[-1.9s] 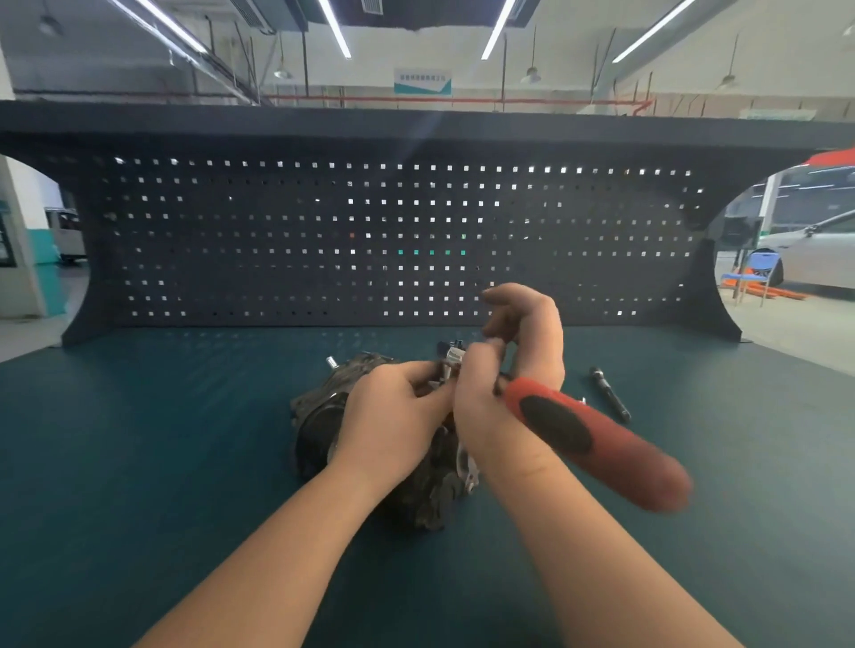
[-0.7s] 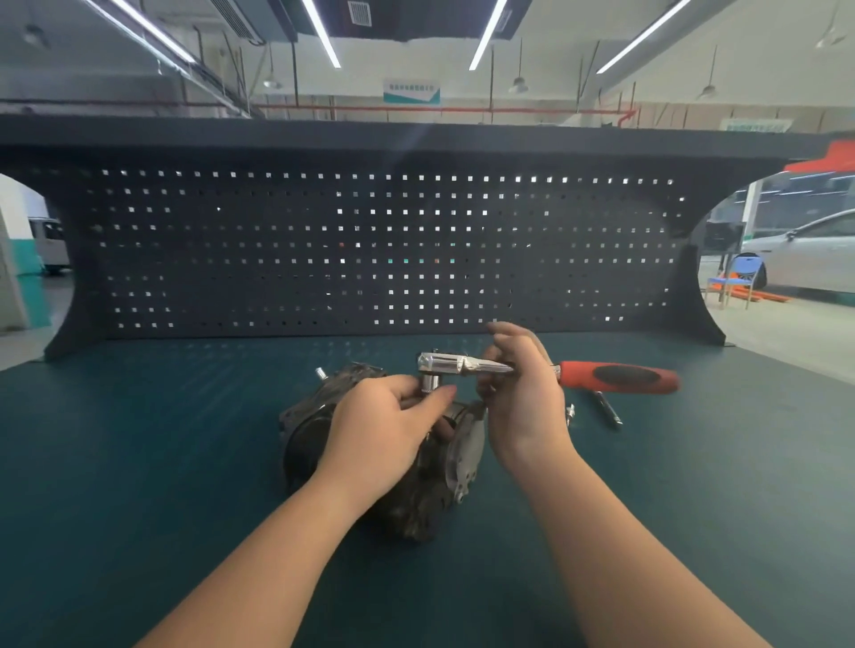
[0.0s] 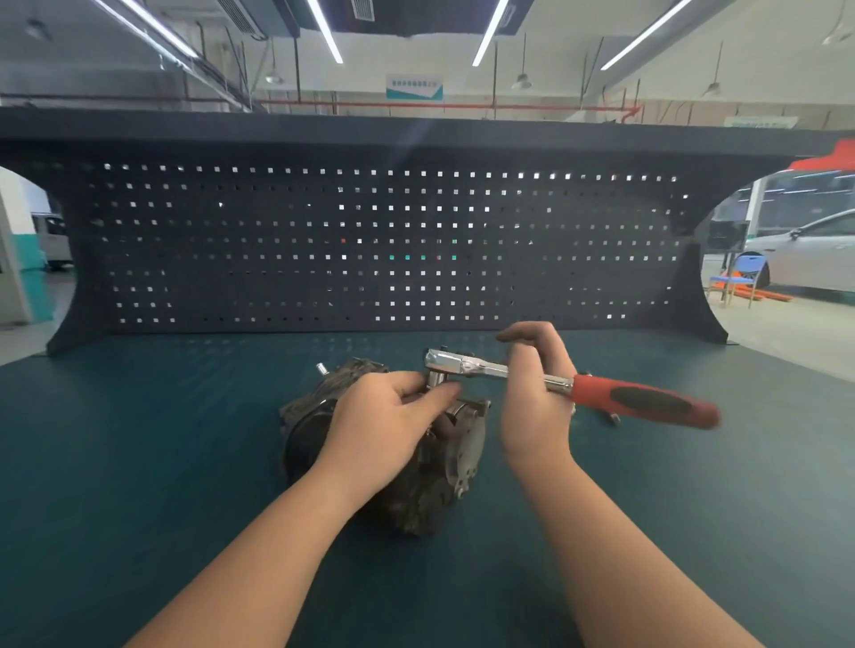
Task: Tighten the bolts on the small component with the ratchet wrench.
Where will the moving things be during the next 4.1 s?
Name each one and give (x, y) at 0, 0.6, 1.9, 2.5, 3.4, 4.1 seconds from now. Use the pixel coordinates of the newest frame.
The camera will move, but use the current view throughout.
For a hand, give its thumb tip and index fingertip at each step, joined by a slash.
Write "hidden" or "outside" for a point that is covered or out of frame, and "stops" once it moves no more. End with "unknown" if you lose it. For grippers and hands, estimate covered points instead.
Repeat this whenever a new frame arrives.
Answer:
red-handled ratchet wrench: (569, 387) (540, 401) (564, 377) (547, 377) (559, 393) (552, 429)
right hand: (515, 351)/(498, 341) (480, 343)/(482, 299) (519, 353)/(551, 275) (499, 350)/(483, 339) (509, 352)/(493, 339) (499, 359)/(484, 334)

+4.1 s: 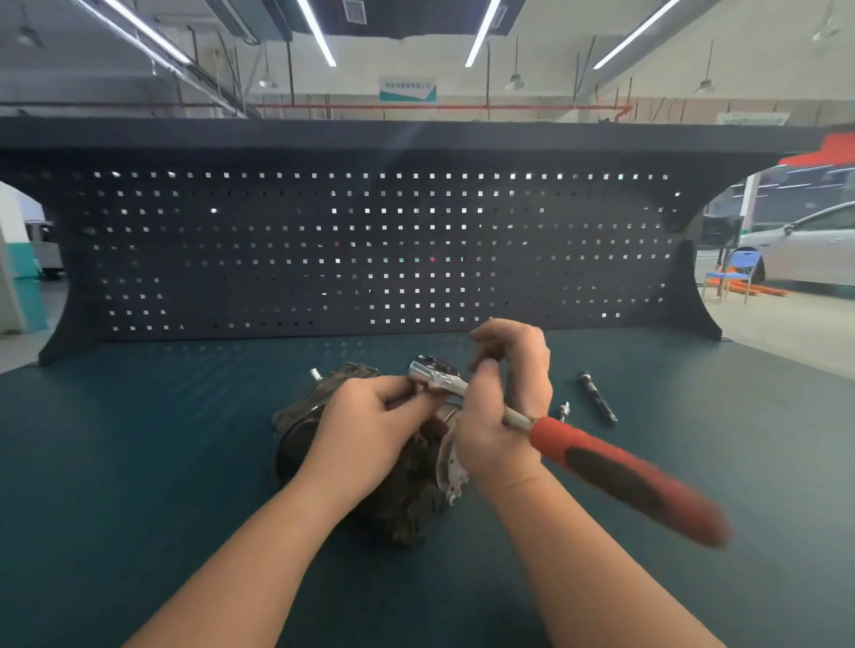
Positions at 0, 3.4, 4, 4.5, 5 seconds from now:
red-handled ratchet wrench: (541, 433) (548, 371) (551, 395) (536, 392) (537, 410)
left hand: (448, 387)/(447, 407) (431, 386)/(449, 412) (433, 397)/(444, 410) (438, 406)/(436, 399) (427, 404)/(437, 394)
right hand: (487, 363)/(472, 338) (503, 314)/(465, 347) (493, 370)/(481, 366) (491, 364)/(479, 362) (479, 367)/(457, 362)

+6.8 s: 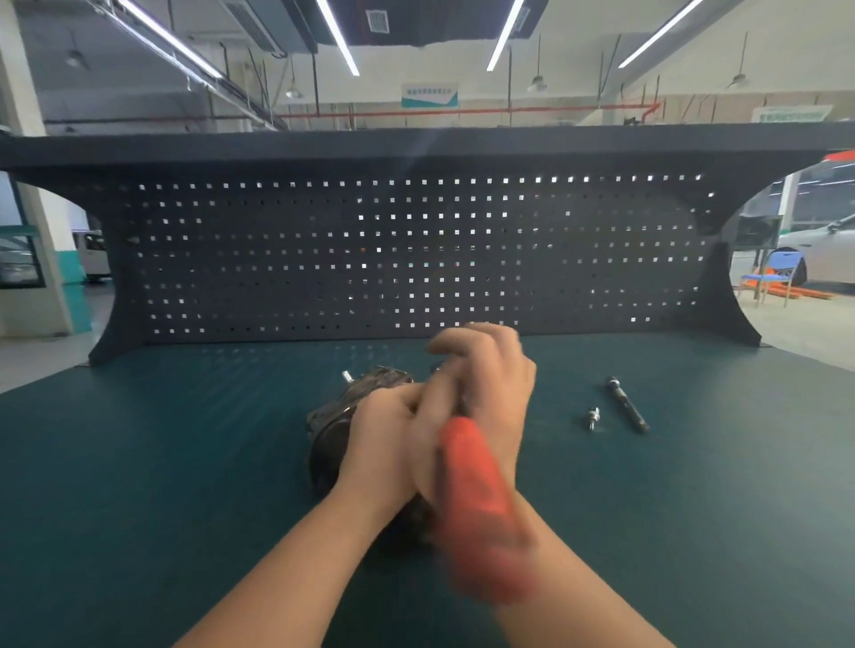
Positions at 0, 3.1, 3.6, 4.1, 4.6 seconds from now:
red-handled ratchet wrench: (465, 454) hidden (543, 376) (528, 374) (531, 379)
dark metal compressor assembly: (394, 457) hidden (413, 459) stops

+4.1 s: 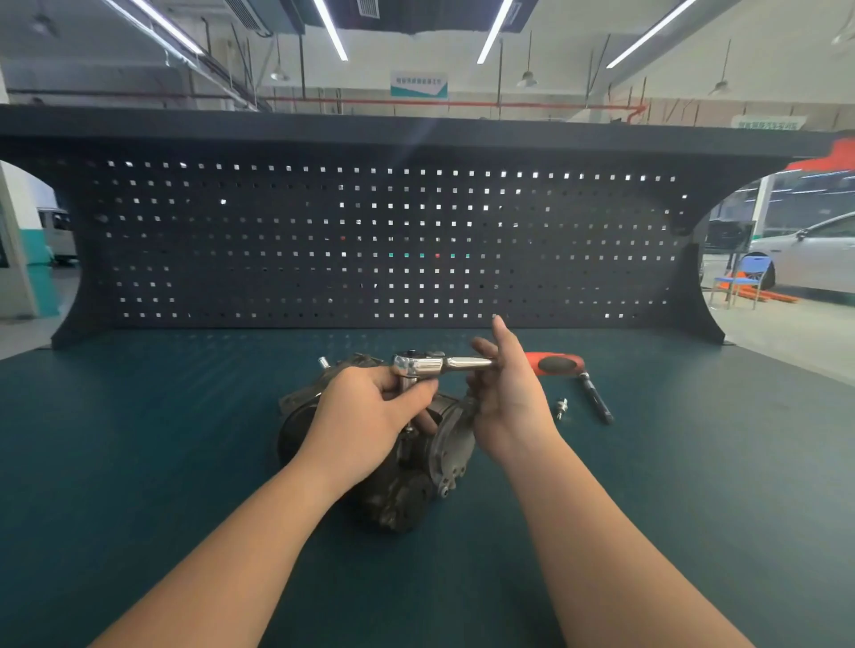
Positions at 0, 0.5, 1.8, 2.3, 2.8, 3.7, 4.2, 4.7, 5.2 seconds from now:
red-handled ratchet wrench: (497, 363) (499, 368) (542, 410) (541, 411) (540, 412) (500, 377) (493, 385) (533, 399) (488, 426)
left hand: (433, 377)/(439, 413) (433, 376)/(434, 398) (435, 389)/(406, 429) (431, 385)/(423, 407) (439, 383)/(444, 406) (441, 385)/(446, 392) (431, 377)/(430, 417) (433, 372)/(424, 421) (421, 377)/(433, 382)
right hand: (485, 319)/(456, 342) (483, 344)/(472, 356) (557, 353)/(520, 378) unknown

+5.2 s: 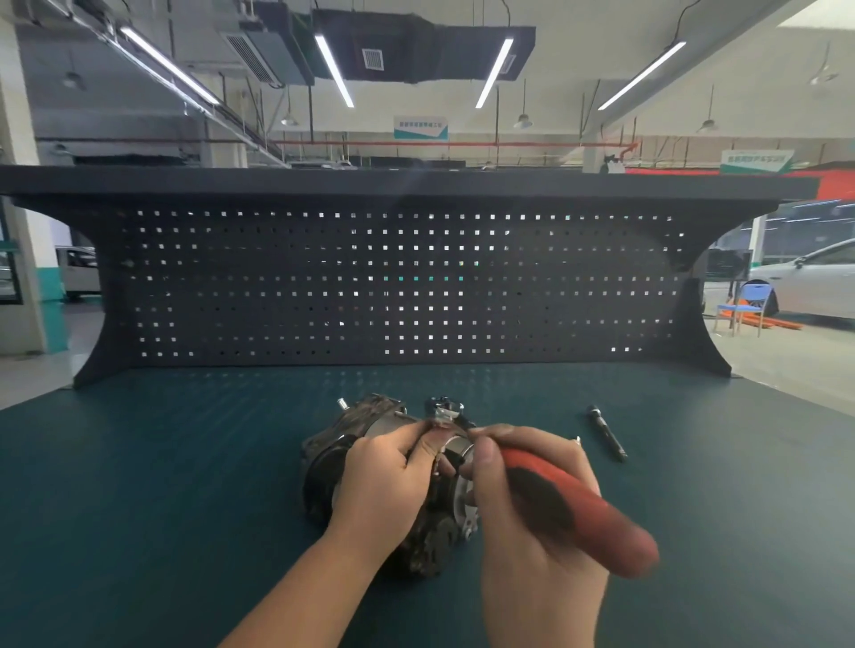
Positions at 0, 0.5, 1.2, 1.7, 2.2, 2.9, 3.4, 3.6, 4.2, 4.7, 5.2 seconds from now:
red-handled ratchet wrench: (518, 476) (553, 440) (531, 412) (556, 418) (581, 412) (561, 445) (560, 441) (562, 432) (611, 432) (572, 438) (579, 425)
dark metal compressor assembly: (393, 484) (400, 482) (401, 485) (399, 485) (405, 483) (408, 485) (406, 484) (405, 484) (418, 484) stops
left hand: (445, 422)/(455, 425) (458, 428)/(457, 454) (459, 427)/(454, 437) (447, 417)/(448, 460) (468, 427)/(466, 451) (457, 442)/(459, 439) (469, 446)/(463, 446) (464, 445)/(458, 453) (471, 442)/(465, 445) (472, 426)/(470, 449) (472, 434)/(472, 442)
right hand: (482, 446)/(488, 432) (540, 411)/(539, 420) (518, 382)/(525, 399) (537, 375)/(524, 397) (575, 363)/(554, 396) (549, 419)/(553, 431) (549, 414)/(555, 429) (545, 407)/(553, 421) (543, 399)/(547, 414) (525, 412)/(537, 424) (544, 394)/(553, 414)

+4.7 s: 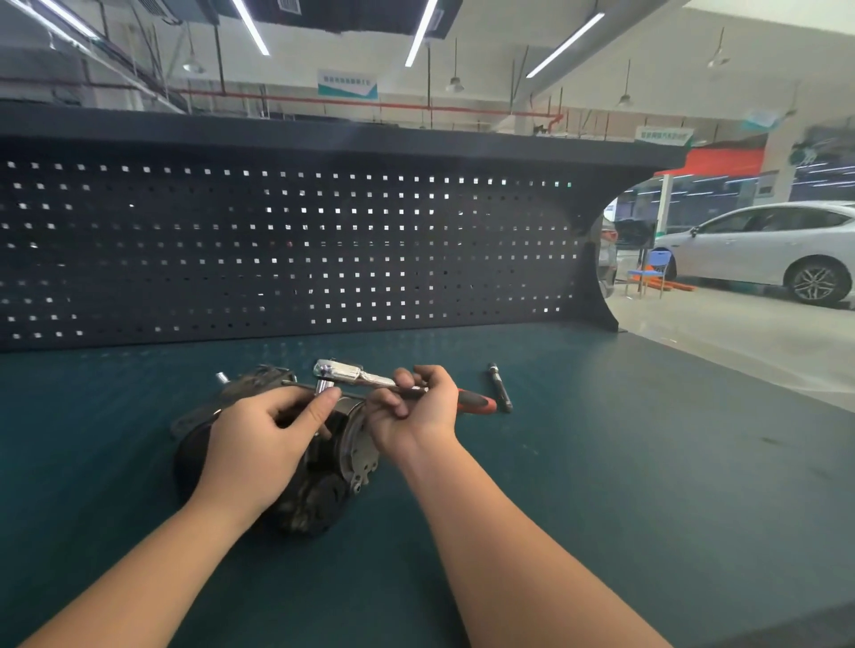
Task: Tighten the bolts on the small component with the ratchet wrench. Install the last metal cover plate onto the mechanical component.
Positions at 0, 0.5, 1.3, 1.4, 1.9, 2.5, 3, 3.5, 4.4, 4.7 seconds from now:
red-handled ratchet wrench: (407, 389) (408, 375) (504, 350) (497, 364) (468, 396) (427, 380) stops
dark metal compressor assembly: (278, 449) (277, 450) (273, 443) (294, 447) (301, 461) (281, 434) (249, 444) (242, 399) (249, 390) (288, 383)
small dark bolt: hidden hidden hidden hidden hidden hidden hidden hidden (269, 387) (241, 293)
left hand: (333, 387)/(334, 410) (337, 395)/(340, 403) (285, 368)/(295, 382) (231, 364)/(230, 357) (228, 371)/(220, 403) (168, 356)/(178, 397) (78, 439)/(100, 405) (126, 354)/(163, 369) (90, 327)/(168, 355) (168, 323)/(203, 331)
right hand: (403, 371)/(412, 382) (416, 351)/(420, 370) (503, 337)/(509, 345) (489, 358)/(495, 359) (475, 389)/(463, 399) (342, 390)/(351, 374) (362, 362)/(387, 394) (371, 336)/(368, 345) (264, 386)/(260, 388) (234, 283)/(245, 304)

